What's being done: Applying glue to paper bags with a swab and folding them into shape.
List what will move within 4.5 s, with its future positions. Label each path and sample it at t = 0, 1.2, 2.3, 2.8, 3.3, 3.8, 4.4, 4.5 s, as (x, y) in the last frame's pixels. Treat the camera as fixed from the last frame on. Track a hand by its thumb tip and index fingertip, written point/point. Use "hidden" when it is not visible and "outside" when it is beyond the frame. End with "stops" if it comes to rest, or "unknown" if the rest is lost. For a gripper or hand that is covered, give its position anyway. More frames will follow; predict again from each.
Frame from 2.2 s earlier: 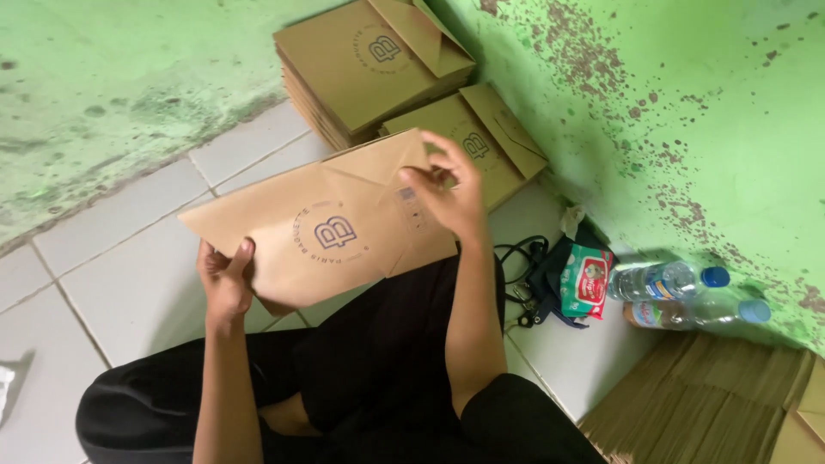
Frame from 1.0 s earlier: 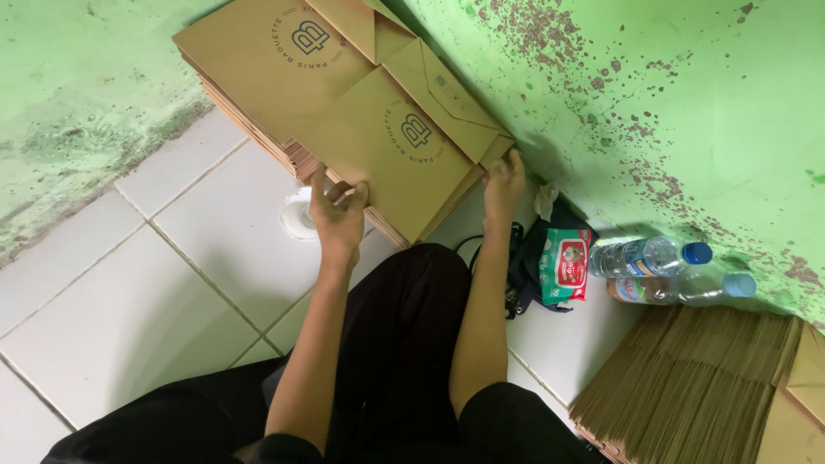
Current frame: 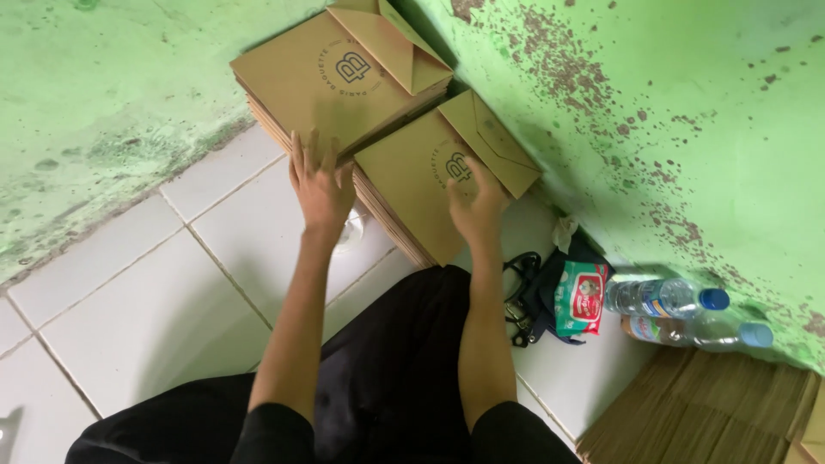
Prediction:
brown paper bag with loose bottom flaps: (340, 77) (333, 175) (171, 275) (224, 268) (224, 268) (235, 265) (226, 267) (223, 266)
left hand: (348, 166)/(339, 141) (232, 270)/(236, 268) (155, 320)/(118, 326) (217, 339)/(201, 323) (229, 368)/(190, 304) (239, 326)/(201, 306) (190, 334)/(173, 303) (161, 342)/(150, 307)
right hand: (451, 180)/(469, 160) (459, 155)/(460, 151) (192, 342)/(182, 332) (237, 315)/(255, 326) (229, 323)/(212, 274) (233, 312)/(233, 268) (233, 308)/(229, 265) (239, 303)/(230, 263)

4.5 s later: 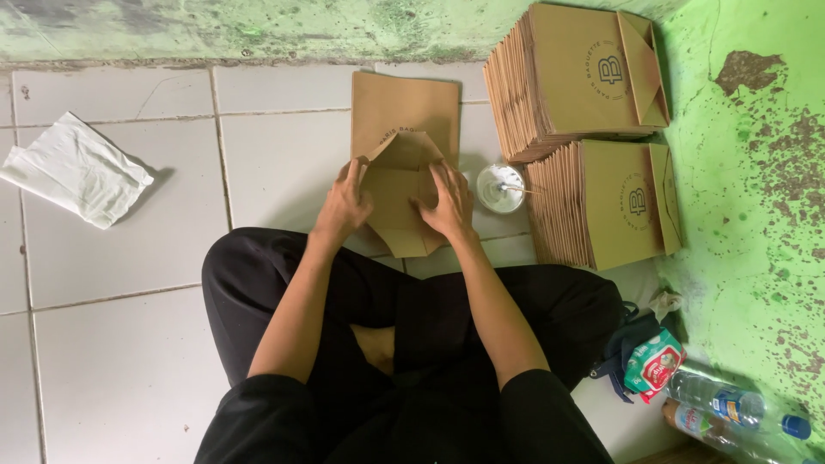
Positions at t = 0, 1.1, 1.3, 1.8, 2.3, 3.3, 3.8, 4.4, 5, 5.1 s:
clear plastic glue cup: (500, 188) (500, 188) (500, 188) (500, 188) (500, 188) (513, 191) (509, 193) (504, 204) (506, 218) (506, 220)
small glue swab: (516, 188) (516, 188) (516, 188) (516, 188) (527, 191) (561, 199) (562, 204) (566, 188) (556, 192) (555, 193)
left hand: (358, 198)/(365, 163) (333, 198)/(352, 170) (335, 195)/(353, 170) (395, 196)/(401, 180) (489, 258)/(496, 227) (531, 214)/(498, 188) (535, 222)/(502, 173) (482, 186)/(503, 188) (491, 184)/(514, 213) (491, 184)/(514, 213)
right hand: (414, 202)/(429, 164) (479, 190)/(464, 184) (483, 186)/(475, 179) (521, 179)/(530, 161) (531, 205)/(530, 187) (559, 204)/(555, 202) (555, 207)/(555, 207) (570, 185)/(570, 177) (552, 192)/(547, 192) (551, 193)/(545, 192)

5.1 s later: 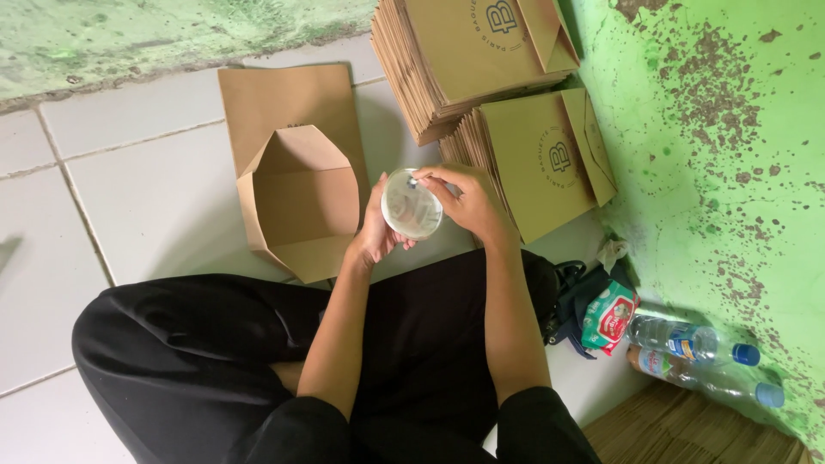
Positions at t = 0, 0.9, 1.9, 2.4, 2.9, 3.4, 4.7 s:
small glue swab: (419, 179) (428, 190) (425, 209) (427, 192) (446, 159) (432, 187) (292, 192)
left hand: (377, 173)/(418, 196) (391, 196)/(408, 169) (426, 243)/(404, 168) (446, 215)/(388, 178) (438, 228)/(400, 178) (429, 238)/(385, 180) (364, 261)/(324, 246)
right hand: (421, 178)/(416, 177) (428, 175)/(428, 178) (428, 187)/(433, 174) (424, 176)/(441, 166) (468, 141)/(485, 136) (430, 169)/(441, 156) (290, 192)/(289, 190)

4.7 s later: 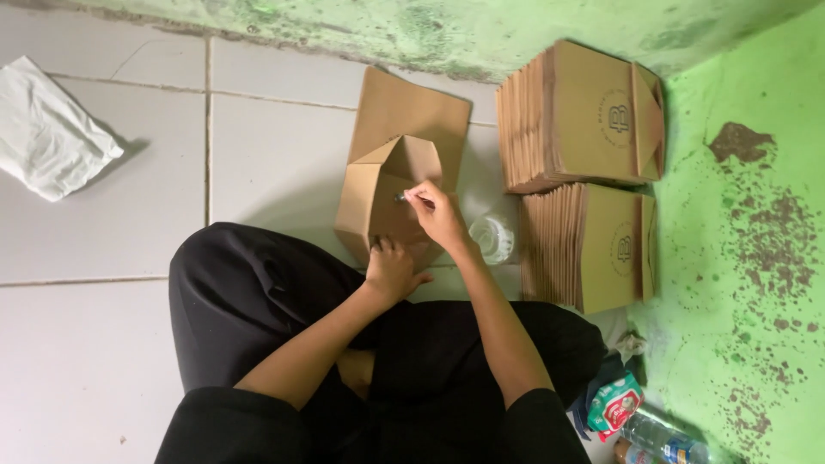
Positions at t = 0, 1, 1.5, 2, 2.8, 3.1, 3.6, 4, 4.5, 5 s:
small glue swab: (409, 197) (405, 191) (382, 196) (375, 207) (380, 191) (384, 199) (380, 214) (383, 201) (385, 209) (408, 214)
left hand: (429, 279)/(394, 252) (422, 282)/(397, 246) (417, 286)/(400, 245) (404, 284)/(400, 246) stops
right hand: (408, 197)/(408, 194) (406, 193)/(411, 194) (390, 196)/(393, 194) (378, 205)/(381, 202) (388, 189)/(393, 187) (398, 202)/(397, 210) (394, 210)/(392, 219) (395, 200)/(394, 210) (399, 210)/(405, 219) (419, 208)/(435, 220)

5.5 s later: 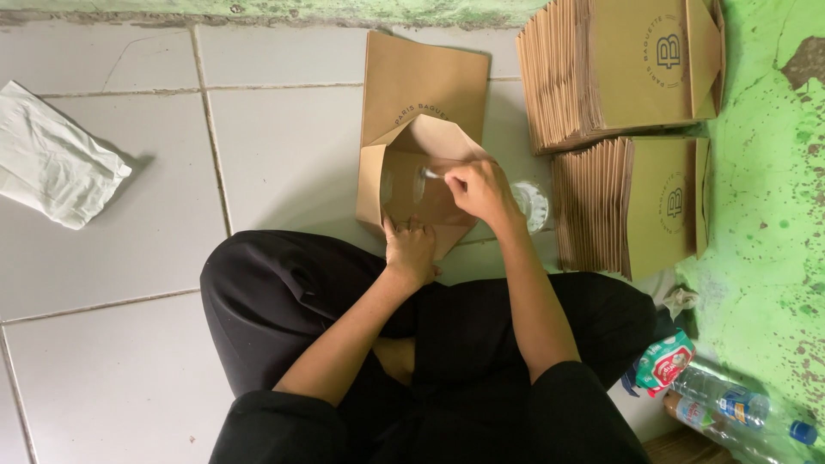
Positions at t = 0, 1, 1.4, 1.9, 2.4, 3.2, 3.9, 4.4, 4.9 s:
clear plastic glue cup: (527, 206) (527, 206) (527, 206) (527, 206) (533, 217) (524, 221) (528, 225) (533, 226) (537, 229)
small glue swab: (437, 175) (449, 197) (574, 196) (555, 208) (584, 230) (596, 224) (581, 232) (581, 241) (584, 249)
left hand: (434, 274)/(422, 229) (438, 269)/(422, 234) (483, 278)/(481, 242) (535, 265)/(511, 206) (571, 264)/(542, 204) (539, 198)/(545, 222) (547, 216)/(543, 201) (543, 240)/(553, 192) (551, 270)/(546, 184)
right hand: (454, 177)/(469, 193) (466, 196)/(485, 210) (581, 202)/(583, 194) (552, 212)/(555, 206) (596, 227)/(594, 224) (602, 218)/(594, 218) (588, 225)/(587, 227) (589, 234)/(592, 229) (595, 238)/(598, 229)

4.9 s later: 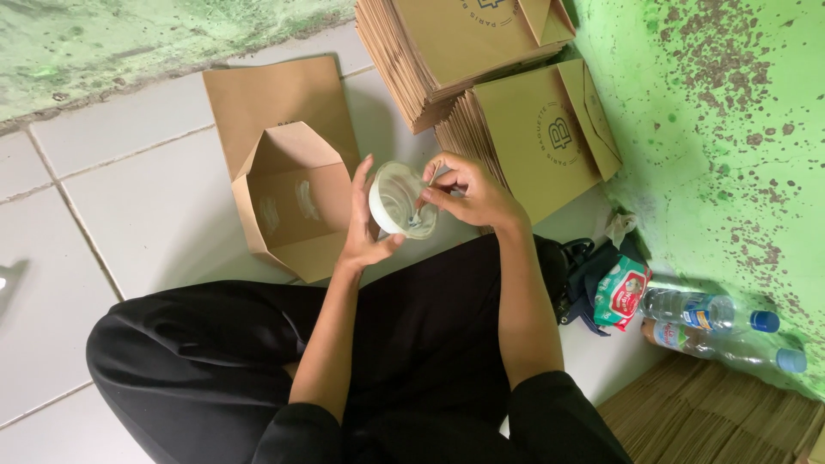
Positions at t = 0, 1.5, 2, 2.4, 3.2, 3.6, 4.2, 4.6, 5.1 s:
clear plastic glue cup: (401, 202) (418, 203) stops
small glue swab: (420, 208) (324, 185) (327, 191) (331, 205) (330, 206) (328, 209) (324, 184) (327, 195) (369, 165)
left hand: (403, 238)/(370, 159) (364, 255)/(346, 219) (336, 241)/(369, 218) (336, 245)/(371, 222) (346, 246)/(374, 225) (375, 254)/(369, 221) (374, 248)/(362, 223) (371, 245)/(354, 224) (353, 238)/(335, 246)
right hand: (425, 194)/(425, 184) (327, 177)/(328, 176) (332, 189)/(336, 194) (334, 198)/(338, 204) (335, 198)/(338, 203) (331, 202)/(335, 207) (331, 182)/(331, 191) (335, 189)/(338, 199) (371, 153)/(379, 148)

